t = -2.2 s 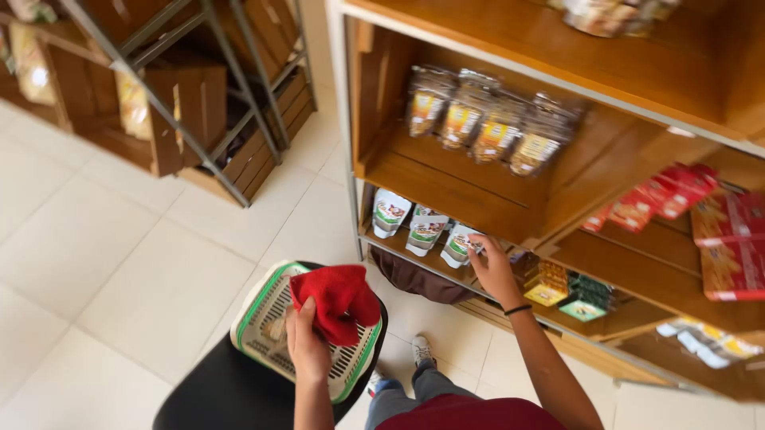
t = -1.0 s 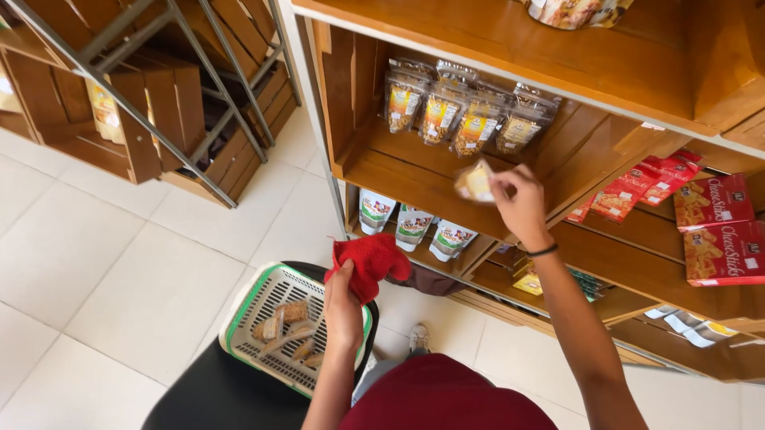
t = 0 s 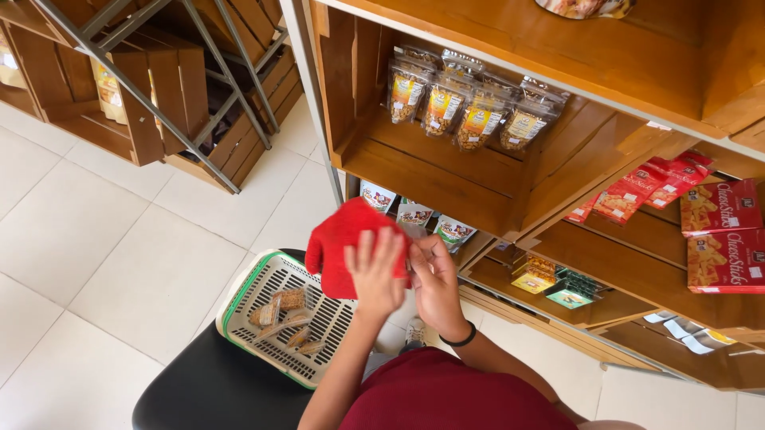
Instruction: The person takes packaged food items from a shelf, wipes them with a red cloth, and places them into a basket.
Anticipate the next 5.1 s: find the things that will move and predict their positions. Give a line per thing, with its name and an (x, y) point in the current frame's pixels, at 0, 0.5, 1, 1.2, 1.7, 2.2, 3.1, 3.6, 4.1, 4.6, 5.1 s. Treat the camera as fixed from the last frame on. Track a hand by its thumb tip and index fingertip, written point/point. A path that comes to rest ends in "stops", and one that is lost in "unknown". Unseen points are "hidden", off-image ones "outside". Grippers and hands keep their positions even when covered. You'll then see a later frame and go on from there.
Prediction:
red cloth: (350, 245) (387, 258) (416, 276) (411, 272) (398, 286) (367, 267) (345, 283) (308, 296) (321, 347) (308, 387) (321, 359)
peanut pouch with pale yellow label: (443, 216) (419, 241) (477, 221) (479, 219) (464, 216) (448, 214) (374, 304) (343, 326) (308, 378) (298, 383) (316, 352)
left hand: (410, 264)/(404, 230) (358, 241)/(388, 231) (396, 257)/(424, 277) (412, 266)/(427, 267) (370, 260)/(400, 250) (419, 311)/(423, 273) (341, 288)/(356, 253) (269, 289)/(300, 293) (283, 330)/(316, 298) (274, 359)/(300, 342) (291, 357)/(307, 333)
right hand: (417, 253)/(418, 254) (406, 270)/(427, 233) (444, 237)/(463, 206) (450, 234)/(468, 200) (506, 224)/(452, 194) (502, 230)/(438, 203) (369, 319)/(371, 299) (340, 346)/(341, 306) (309, 382)/(303, 346) (301, 395)/(289, 358) (327, 364)/(310, 323)

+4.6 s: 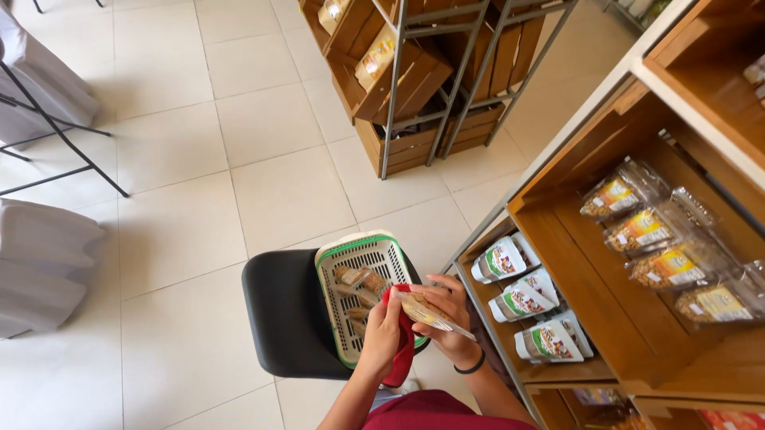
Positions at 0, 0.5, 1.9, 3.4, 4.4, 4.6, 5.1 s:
red cloth: (400, 334) (424, 322) (360, 404) (292, 323) (456, 293) (446, 295) (545, 265)
peanut pouch with pale yellow label: (430, 314) (449, 300) (414, 326) (367, 326) hidden hidden (363, 340)
peanut pouch with orange-yellow label: (672, 266) (672, 266) (672, 266) (672, 266) (685, 262) (691, 266) (610, 296)
left hand: (394, 293)/(414, 298) (407, 301)/(425, 295) (389, 379)/(369, 378) (283, 302)/(289, 294) (415, 266)/(431, 263) (415, 271)/(432, 265) (613, 351)/(599, 312)
right hand: (411, 330)/(425, 295) (445, 323)/(449, 285) (459, 344)/(439, 319) (367, 346)/(354, 326) (662, 262)/(698, 274) (669, 264)/(713, 277) (611, 326)/(579, 296)

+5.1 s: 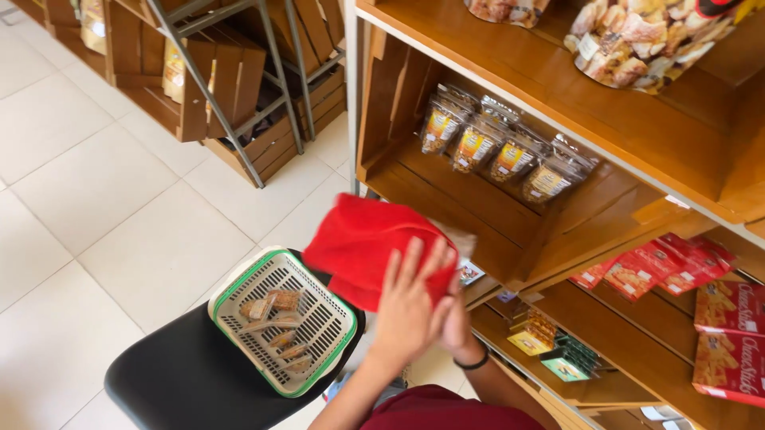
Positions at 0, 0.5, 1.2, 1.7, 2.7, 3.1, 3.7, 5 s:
red cloth: (377, 248) (354, 304) (318, 338) (303, 345) (196, 334) (280, 360) (323, 403) outside
peanut pouch with orange-yellow label: (452, 242) (404, 257) (394, 285) (367, 289) (273, 340) (215, 352) (305, 377) (311, 328)
left hand: (453, 303)/(436, 270) (393, 328)/(401, 286) (301, 333)/(329, 335) (308, 344)/(324, 319) (223, 352)/(220, 291) (259, 320)/(293, 293) (295, 351)/(325, 335) outside
right hand: (459, 270)/(431, 252) (406, 304)/(394, 267) (374, 295)/(382, 267) (345, 298)/(353, 264) (271, 362)/(286, 307) (255, 363)/(232, 324) (312, 360)/(316, 348) (318, 340)/(313, 324)

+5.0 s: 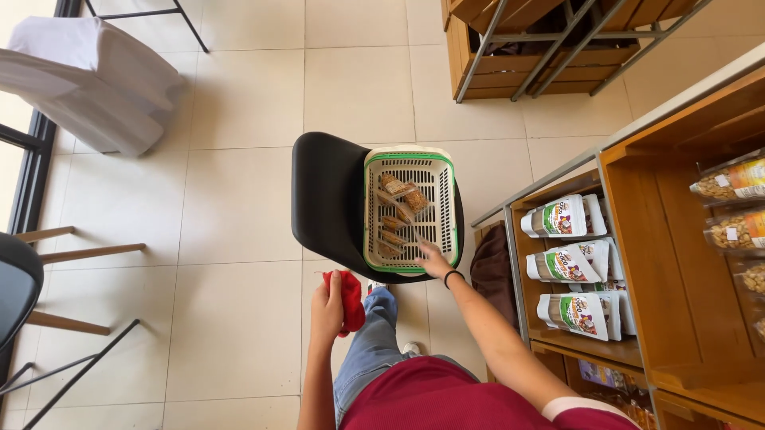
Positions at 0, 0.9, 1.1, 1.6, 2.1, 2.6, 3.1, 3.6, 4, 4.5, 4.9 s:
red cloth: (347, 301) (494, 216) (546, 204) (514, 208) (540, 181) (421, 164) (442, 210) (423, 200) (424, 216) (406, 214) (418, 196)
peanut pouch with orange-yellow label: (739, 231) (739, 231) outside (749, 266) (571, 155) (500, 196) (547, 159) (547, 196) (505, 139) (525, 146) (457, 153)
left hand: (335, 272)/(348, 288) (505, 188)/(497, 210) (523, 184)/(527, 205) (498, 181)/(510, 205) (546, 231)/(582, 189) (418, 142)/(446, 136) (439, 188)/(474, 186) (455, 209)/(480, 188) (451, 205)/(453, 206) (404, 184)/(421, 195) (465, 250)/(484, 209)
right hand: (417, 256)/(421, 242) (662, 230)/(678, 225) (732, 250)/outside (727, 267)/(732, 285) (539, 205)/(560, 183) (461, 214)/(509, 186) (514, 177)/(575, 157) (513, 219)/(547, 181) (540, 211)/(508, 144) (565, 182)/(569, 157) (508, 201)/(489, 175)

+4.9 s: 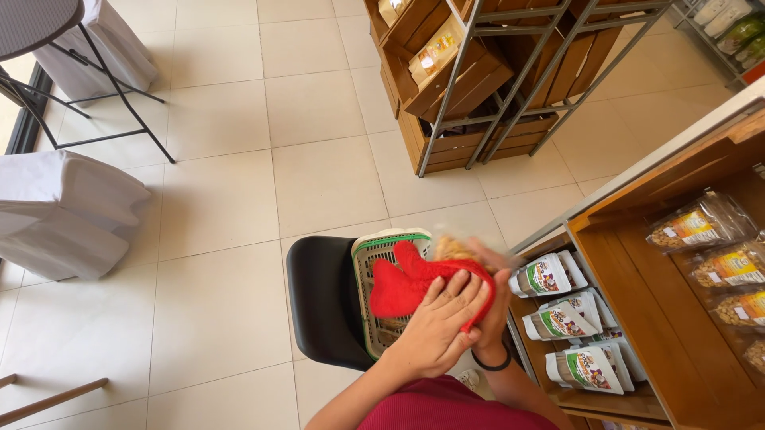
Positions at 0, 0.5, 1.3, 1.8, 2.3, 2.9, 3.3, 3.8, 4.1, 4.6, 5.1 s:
red cloth: (421, 284) (413, 281) (426, 361) outside (305, 370) (449, 251) (515, 243) (518, 279) (570, 239) (500, 211) (423, 233)
peanut pouch with orange-yellow label: (464, 253) (468, 315) (485, 329) (482, 295) (431, 317) (428, 306) stops
peanut pouch with orange-yellow label: (687, 227) (687, 227) (687, 227) (687, 227) (687, 227) (687, 227) (702, 219) (677, 247) (587, 215) (513, 274) (567, 266)
left hand: (477, 333)/(486, 288) (416, 271)/(450, 277) (417, 312)/(434, 341) outside (211, 380)/(257, 407) (457, 211)/(462, 203) (474, 228)/(481, 222) (495, 265)/(514, 256) (626, 282)/(652, 244) (538, 232)/(519, 234) (399, 198)/(421, 197)
right hand: (505, 276)/(480, 252) (508, 363)/(483, 317) (535, 357)/(533, 335) (498, 304)/(495, 297) (436, 327)/(428, 322) (619, 269)/(621, 261) (689, 225)/(717, 230) (683, 259)/(700, 250) (574, 262)/(585, 242) (516, 277)/(522, 243) (527, 269)/(555, 238)

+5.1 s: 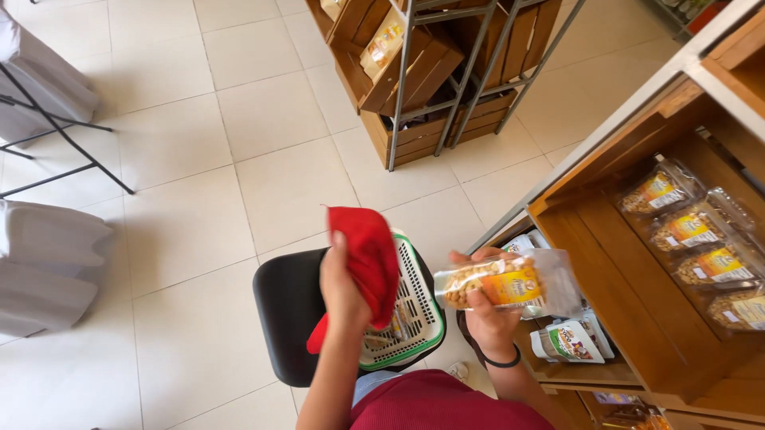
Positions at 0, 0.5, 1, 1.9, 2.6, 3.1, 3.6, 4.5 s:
red cloth: (365, 265) (405, 284) (390, 302) (359, 313) (429, 308) (424, 386) (325, 395) (376, 328)
peanut pouch with orange-yellow label: (504, 283) (480, 284) (490, 309) (426, 245) (486, 330) (450, 336) (435, 296) (426, 299)
left hand: (335, 235)/(359, 229) (403, 326)/(413, 289) (413, 324)/(427, 301) (333, 291)/(355, 283) (429, 297)/(439, 287) (400, 327)/(410, 333) (273, 390)/(299, 392) (379, 308)/(372, 299)
right hand: (466, 292)/(489, 256) (459, 291)/(476, 247) (463, 312)/(502, 276) (461, 232)/(447, 225) (520, 333)/(501, 311) (471, 345)/(468, 330) (442, 289)/(437, 283) (455, 309)/(453, 302)

